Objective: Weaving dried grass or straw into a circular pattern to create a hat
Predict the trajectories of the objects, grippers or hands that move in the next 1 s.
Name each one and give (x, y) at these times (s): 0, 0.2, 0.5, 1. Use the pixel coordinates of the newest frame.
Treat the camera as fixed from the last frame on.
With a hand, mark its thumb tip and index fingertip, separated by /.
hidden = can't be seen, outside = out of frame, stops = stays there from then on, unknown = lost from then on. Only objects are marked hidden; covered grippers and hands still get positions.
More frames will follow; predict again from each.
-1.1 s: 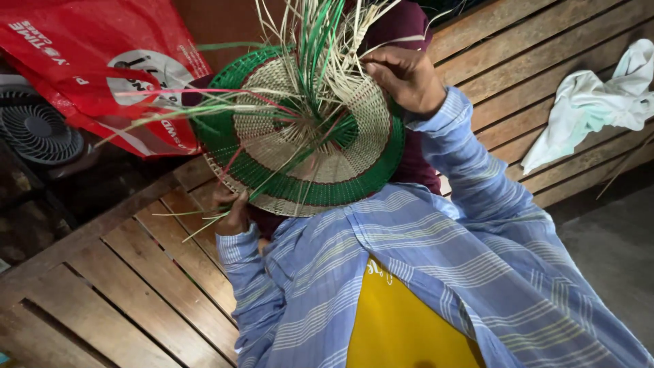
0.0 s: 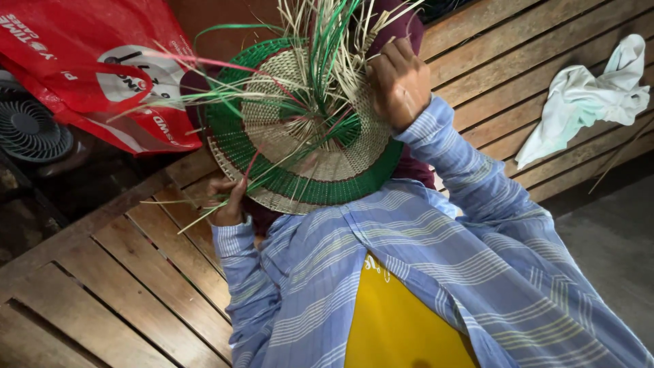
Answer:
green and beige woven straw hat: (304, 125) (305, 124) (306, 120) (277, 71)
left hand: (241, 179)/(234, 186) (242, 177)/(235, 184) (237, 170)/(232, 175) (212, 113)/(193, 114)
right hand: (369, 59)/(379, 76) (377, 67)/(379, 72) (373, 65)/(368, 61) (352, 21)/(355, 17)

